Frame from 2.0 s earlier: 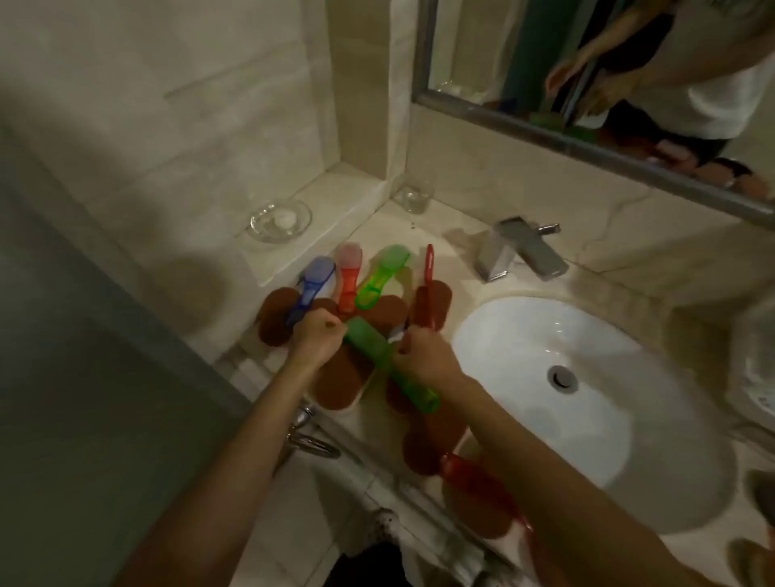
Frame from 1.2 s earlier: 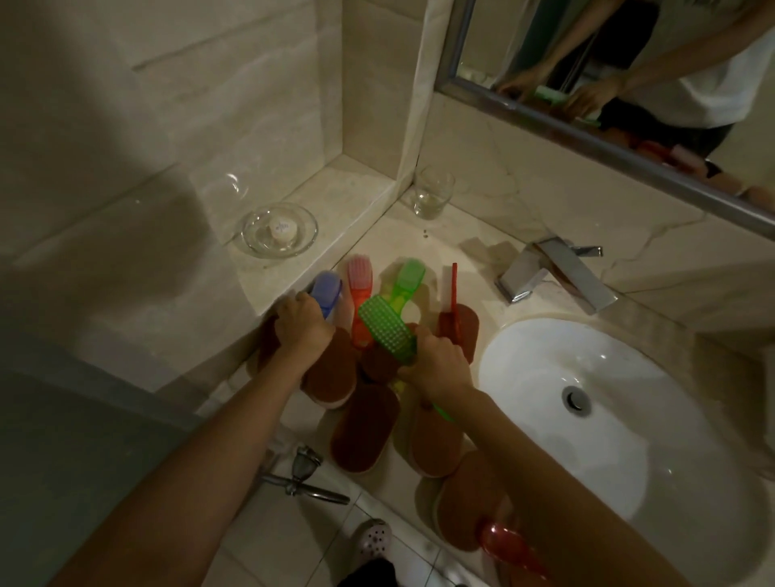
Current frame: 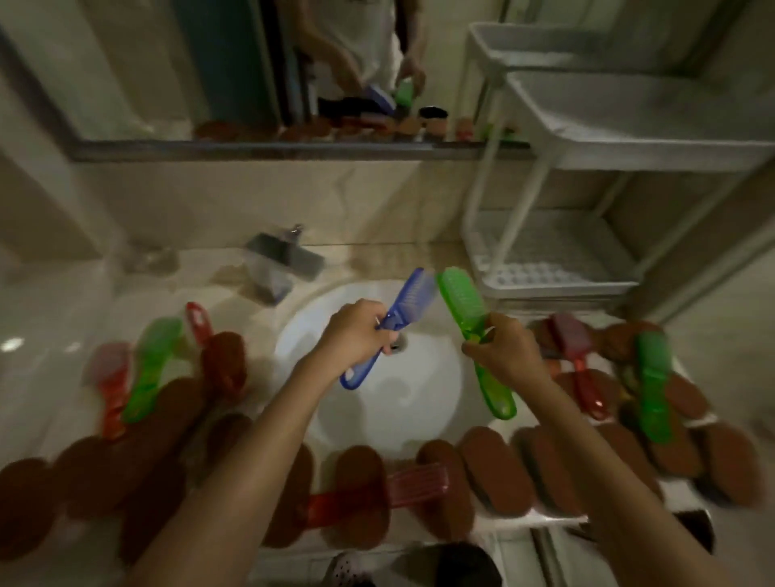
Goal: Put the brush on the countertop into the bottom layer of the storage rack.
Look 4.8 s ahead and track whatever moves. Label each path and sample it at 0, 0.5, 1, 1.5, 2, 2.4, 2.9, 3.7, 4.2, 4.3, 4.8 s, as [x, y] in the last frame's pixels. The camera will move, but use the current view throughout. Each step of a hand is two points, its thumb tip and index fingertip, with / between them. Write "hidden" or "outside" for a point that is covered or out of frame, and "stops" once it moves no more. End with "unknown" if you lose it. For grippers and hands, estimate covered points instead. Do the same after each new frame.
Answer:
green brush: [476, 339] [601, 274] [547, 253] [510, 258] [510, 250] stops
blue brush: [390, 327] [535, 263] [494, 256] [483, 251] [489, 238] [489, 252] stops
red brush: [579, 363] [579, 363] [579, 363] [579, 363] [579, 363] [578, 365] [576, 355] [538, 253] stops
green brush: [654, 385] [654, 385] [654, 385] [654, 385] [654, 385] [653, 389] [652, 372] [576, 253] [557, 260] [552, 258] [553, 255]
left hand: [389, 330]/[384, 337] [539, 253]/[527, 255] [504, 252]/[486, 240] [492, 251]/[472, 228] [519, 250]/[506, 218] [598, 341]/[560, 324] [586, 345]/[576, 347] [539, 246]/[547, 250] [529, 253]/[537, 259] stops
right hand: [459, 343]/[474, 330] [585, 275]/[599, 282] [550, 248]/[549, 252] [523, 250]/[516, 249] [549, 252]/[546, 234] [647, 349]/[673, 338] [659, 369]/[666, 373] [581, 246]/[574, 253] [563, 247]/[555, 249] stops

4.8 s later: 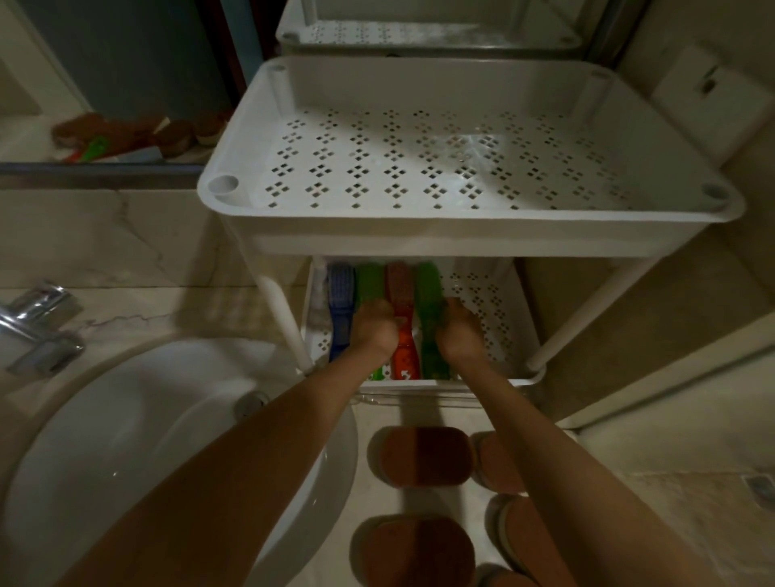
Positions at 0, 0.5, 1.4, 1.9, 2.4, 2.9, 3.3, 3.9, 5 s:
red brush: hidden hidden outside outside outside outside [3, 493] [343, 524] [457, 314]
red brush: hidden hidden outside outside outside outside outside [218, 492] [388, 320]
left hand: [401, 317]/[398, 335] [391, 306]/[389, 321] outside outside outside outside outside [205, 504]/[215, 512] [380, 309]/[392, 319]
right hand: [439, 311]/[439, 310] [452, 315]/[465, 284] outside outside outside outside [3, 498]/outside [348, 521]/[319, 566] [459, 311]/[467, 316]

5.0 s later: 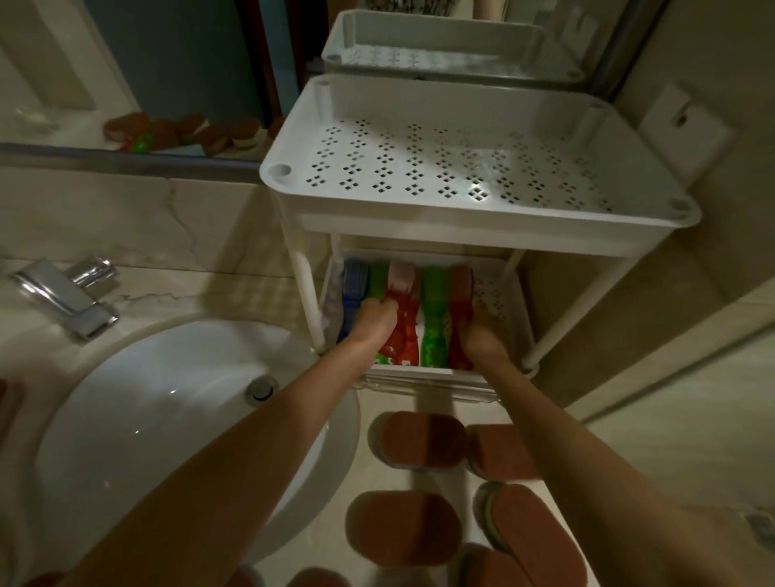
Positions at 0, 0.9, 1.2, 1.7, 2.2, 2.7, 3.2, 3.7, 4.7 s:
red brush: [397, 309] [488, 315] [497, 319] [491, 310] stops
lime green brush: outside outside outside outside outside outside outside outside [86, 426]
left hand: [391, 300]/[401, 310] [429, 312]/[446, 310] [449, 343]/[465, 338] [449, 333]/[452, 338] [445, 321]/[458, 319] [174, 411]/[193, 399] outside outside outside
right hand: [463, 311]/[470, 318] [490, 336]/[483, 343] [503, 338]/[491, 356] [484, 334]/[495, 313] [488, 325]/[494, 323] [239, 390]/[241, 397] outside outside [105, 424]/[89, 420]

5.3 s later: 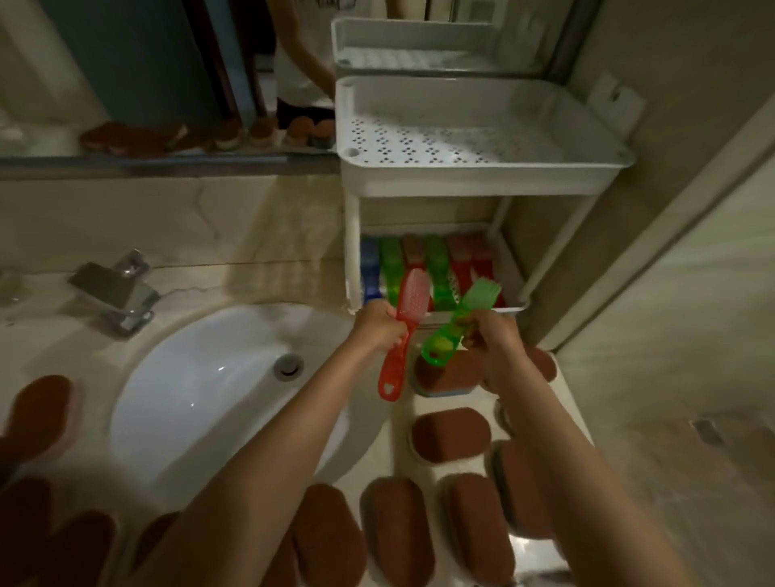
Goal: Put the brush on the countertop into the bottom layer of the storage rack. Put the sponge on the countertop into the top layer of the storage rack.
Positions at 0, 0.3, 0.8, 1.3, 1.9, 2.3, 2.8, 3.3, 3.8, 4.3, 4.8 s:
red brush: [403, 333] [411, 301] [408, 298] [411, 295] [413, 301] [417, 302] [405, 301] stops
lime green brush: [460, 322] [468, 293] [460, 285] [462, 282] [460, 281] [461, 287] [468, 289] stops
brown and pink oval sponge: [280, 566] [280, 566] [280, 566] [280, 566] [280, 566] [280, 566] [280, 566] [280, 512] [293, 501] [307, 336] [389, 93]
brown and blue oval sponge: [329, 535] [329, 535] [329, 535] [329, 535] [329, 535] [329, 535] [329, 535] [328, 510] [320, 533] [365, 365] [466, 90]
left hand: [397, 333]/[402, 333] [402, 302]/[409, 295] [396, 296]/[393, 286] [412, 301]/[422, 285] [394, 294]/[396, 282] [395, 299]/[397, 285] [364, 333]/[363, 312] [249, 546]/[225, 518] [269, 579]/[225, 546] [262, 390]/[222, 360] [375, 47]/[344, 28]
right hand: [470, 325]/[470, 321] [476, 301]/[478, 293] [462, 279]/[464, 268] [463, 279]/[462, 270] [455, 293]/[448, 277] [463, 303]/[456, 290] [447, 335]/[433, 312] [321, 538]/[352, 499] [310, 582]/[335, 534] [360, 393]/[402, 385] [487, 62]/[511, 57]

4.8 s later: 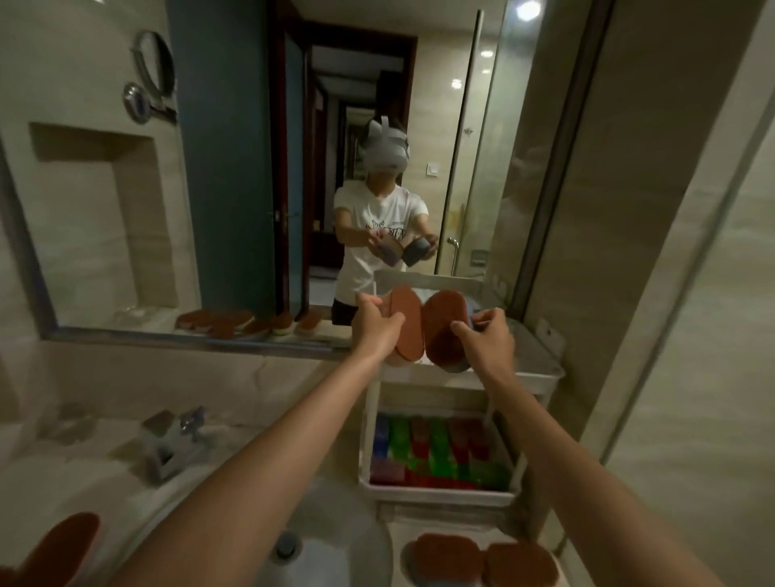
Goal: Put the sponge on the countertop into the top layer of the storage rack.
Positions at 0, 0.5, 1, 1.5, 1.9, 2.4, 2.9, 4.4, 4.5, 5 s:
brown and pink oval sponge: [404, 324] [418, 343] [406, 332] [406, 328] [404, 327] [404, 329] [397, 328] stops
brown and blue oval sponge: [447, 329] [447, 348] [433, 334] stops
brown and yellow oval sponge: hidden hidden hidden hidden hidden hidden hidden outside outside [309, 363]
brown and pink oval sponge: hidden hidden hidden hidden hidden hidden hidden outside outside [366, 389]
left hand: [398, 309]/[383, 299] [397, 332]/[416, 334] [407, 347]/[407, 327] [414, 338]/[409, 320] [414, 338]/[404, 321] [412, 342]/[406, 322] [353, 313]/[358, 305] outside outside [324, 383]/[294, 338]
right hand: [455, 320]/[468, 318] [456, 341]/[457, 340] [436, 328]/[438, 330] [428, 336]/[440, 336] [429, 340]/[437, 326] [427, 343]/[429, 319] [392, 324]/[387, 320] outside outside [341, 410]/[358, 368]

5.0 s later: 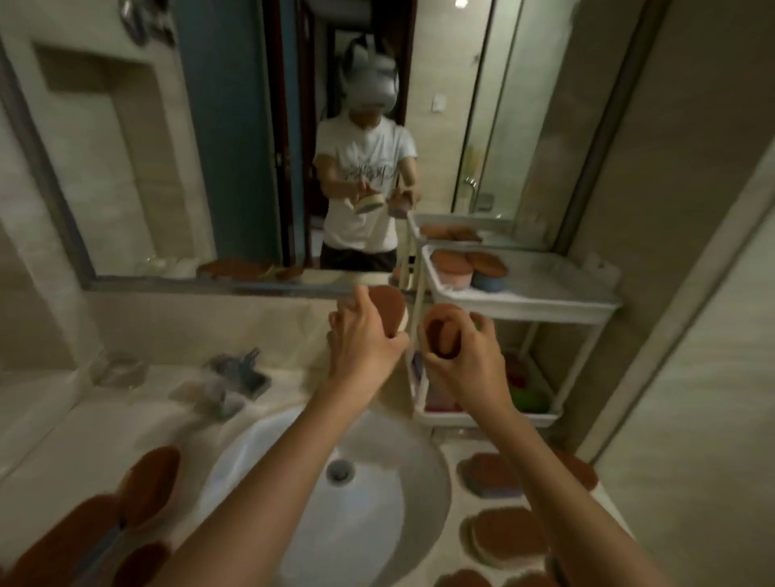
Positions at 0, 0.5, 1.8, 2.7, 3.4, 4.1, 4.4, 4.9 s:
brown and yellow oval sponge: [384, 312] [462, 264] [520, 253] [550, 273] [543, 286] [548, 286] [548, 286] hidden
brown and pink oval sponge: [442, 335] [532, 272] [528, 289] [517, 278] [516, 280] [516, 284] [516, 284] hidden
left hand: [402, 331]/[365, 288] [485, 246]/[440, 235] [520, 242]/[509, 247] [521, 300]/[515, 274] [519, 300]/[511, 274] [504, 257]/[500, 255] [401, 310]/[404, 309] [101, 575]/[103, 581]
right hand: [421, 355]/[433, 316] [518, 264]/[527, 251] [549, 261]/[532, 266] [540, 279]/[546, 259] [532, 295]/[536, 272] [528, 286]/[526, 272] [447, 320]/[435, 302] [174, 554]/[169, 535]

